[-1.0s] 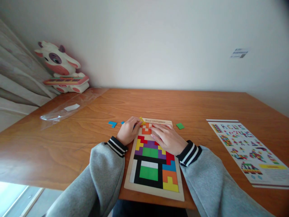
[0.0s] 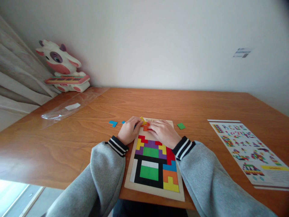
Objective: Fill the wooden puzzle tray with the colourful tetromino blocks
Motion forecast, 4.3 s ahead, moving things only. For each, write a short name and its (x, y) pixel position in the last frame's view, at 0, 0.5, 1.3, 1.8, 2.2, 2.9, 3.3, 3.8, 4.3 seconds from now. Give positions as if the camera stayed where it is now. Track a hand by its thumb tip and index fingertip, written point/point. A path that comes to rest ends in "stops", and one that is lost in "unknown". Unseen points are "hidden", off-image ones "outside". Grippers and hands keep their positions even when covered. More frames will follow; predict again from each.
yellow T-shaped block: (144, 121) (143, 120) (142, 120) (142, 121) (143, 121) (153, 132) (151, 126) (149, 125) (152, 135)
orange L-shaped block: (146, 129) (145, 130) (146, 132) (147, 134) stops
orange L-shaped block: (148, 125) (146, 126) (147, 127) (150, 129) (154, 132) stops
orange L-shaped block: hidden hidden hidden hidden hidden (161, 131) (161, 130) (161, 131) (167, 121)
left hand: (142, 122)/(143, 124) (142, 121)/(144, 123) (142, 121)/(143, 123) (142, 121)/(143, 124) (143, 122)/(143, 124) (151, 134)/(154, 135) (150, 126)/(151, 127) (149, 126)/(148, 115) (150, 135)/(153, 134)
right hand: (149, 132)/(147, 131) (149, 132)/(146, 131) (156, 139)/(145, 136) (155, 141)/(146, 137) (158, 135)/(150, 131) (158, 133)/(157, 128) (158, 133)/(158, 128) (158, 133)/(158, 128) (168, 120)/(166, 121)

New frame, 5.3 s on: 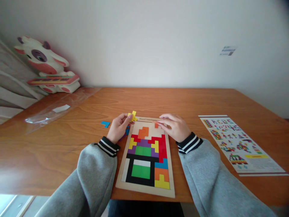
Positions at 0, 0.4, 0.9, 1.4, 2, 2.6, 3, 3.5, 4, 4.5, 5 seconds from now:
yellow T-shaped block: (132, 117) (134, 118) (135, 119) (136, 120) (137, 121) (143, 128) (143, 131) stops
yellow T-shaped block: (134, 114) (136, 115) (138, 116) (139, 118) (139, 119) hidden hidden hidden hidden hidden hidden
orange L-shaped block: (146, 131) (146, 131) (146, 131) (146, 131) (146, 131) (143, 125) (142, 125) (146, 128) stops
orange L-shaped block: (157, 126) (157, 128) (153, 130) (155, 129) (154, 126) (151, 127) (152, 126) (153, 127) (155, 130) stops
left hand: (133, 115)/(133, 119) (135, 116)/(135, 120) (137, 118)/(136, 121) (138, 119)/(137, 121) (139, 120)/(137, 122) (142, 128)/(142, 128) (143, 130)/(145, 131) (143, 131)/(146, 132) (144, 133)/(146, 132) stops
right hand: (159, 124)/(157, 123) (158, 130)/(154, 131) (156, 133)/(157, 133) (157, 131)/(159, 132) (158, 128)/(156, 123) (160, 131)/(152, 129) (155, 128)/(152, 124) (159, 129)/(152, 126) (157, 145)/(153, 123) (157, 145)/(154, 127) (173, 176)/(165, 164)

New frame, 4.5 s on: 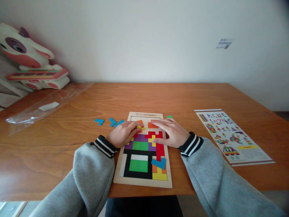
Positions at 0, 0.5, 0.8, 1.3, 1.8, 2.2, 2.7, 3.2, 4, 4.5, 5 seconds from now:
right hand: (153, 141)/(150, 123) (169, 171)/(161, 160) (167, 170)/(159, 157) (167, 177)/(159, 166) (168, 156)/(162, 146) (154, 134)/(152, 120) (154, 137)/(153, 122) (153, 138)/(152, 123) (153, 141)/(152, 128) (154, 138)/(151, 131) (154, 138)/(152, 133)

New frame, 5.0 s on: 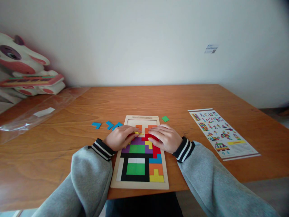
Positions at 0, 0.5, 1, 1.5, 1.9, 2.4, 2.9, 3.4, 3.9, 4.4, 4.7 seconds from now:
yellow T-shaped block: (139, 134) (138, 134) (137, 130) (142, 118) (160, 114) (160, 117) stops
yellow T-shaped block: hidden hidden hidden (141, 116) (160, 111) (161, 113) (163, 114) stops
blue L-shaped block: hidden hidden hidden hidden (115, 126) (115, 126) (114, 126) (115, 127) (112, 125) (137, 129) (140, 127)
left hand: (137, 135)/(141, 132) (137, 135)/(140, 132) (136, 131)/(139, 130) (127, 124)/(127, 119) (119, 129)/(121, 122) (120, 128)/(121, 123) (120, 126)/(121, 123) (120, 128)/(122, 125) (119, 123)/(120, 121) (134, 130)/(135, 129) (133, 130)/(135, 125)
right hand: (150, 138)/(148, 134) (150, 138)/(147, 134) (147, 133)/(146, 128) (146, 119)/(144, 118) (163, 112)/(161, 111) (163, 115)/(162, 114) (163, 112)/(162, 110) (161, 112)/(160, 111) (160, 112)/(158, 111) (137, 133)/(137, 128) (143, 127)/(143, 128)

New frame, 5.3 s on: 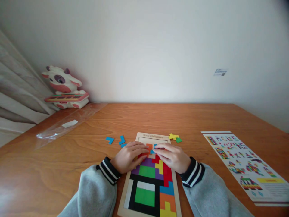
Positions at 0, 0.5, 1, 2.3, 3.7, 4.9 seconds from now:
yellow T-shaped block: (172, 136) (172, 136) (172, 136) (173, 137) (173, 139) (155, 135)
yellow T-shaped block: (176, 137) (176, 137) (176, 137) (176, 138) (177, 140) (158, 129)
blue L-shaped block: (154, 149) (153, 154) (152, 156) (152, 159) stops
left hand: (146, 157)/(151, 153) (146, 158)/(151, 155) (146, 158)/(151, 156) (135, 148)/(142, 142) (120, 151)/(120, 137) (145, 140)/(146, 135)
right hand: (159, 154)/(152, 153) (157, 158)/(152, 158) (154, 159)/(149, 153) (171, 139)/(169, 136) (173, 141)/(172, 136) (158, 134)/(158, 129)

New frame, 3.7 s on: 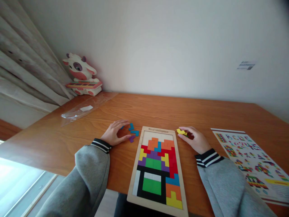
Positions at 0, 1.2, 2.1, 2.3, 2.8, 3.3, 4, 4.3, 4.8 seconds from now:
yellow T-shaped block: (180, 131) (162, 125) (146, 124) (143, 120) (137, 113) (142, 122) (150, 128) (151, 131) (141, 118)
yellow T-shaped block: (184, 133) (167, 120) (166, 123) (166, 124) (174, 121) (178, 124) (158, 127) (152, 128) (142, 116)
left hand: (130, 136)/(130, 124) (153, 129)/(154, 124) (147, 125)/(148, 121) (145, 122)/(147, 119) (138, 115)/(136, 115) (143, 123)/(142, 119) (150, 129)/(150, 129) (152, 134)/(153, 133) (142, 118)/(139, 112)
right hand: (179, 133)/(179, 129) (166, 125)/(166, 120) (166, 126)/(169, 119) (167, 126)/(167, 124) (175, 121)/(175, 120) (177, 124)/(180, 123) (162, 128)/(165, 127) (158, 131)/(157, 130) (182, 137)/(185, 135)

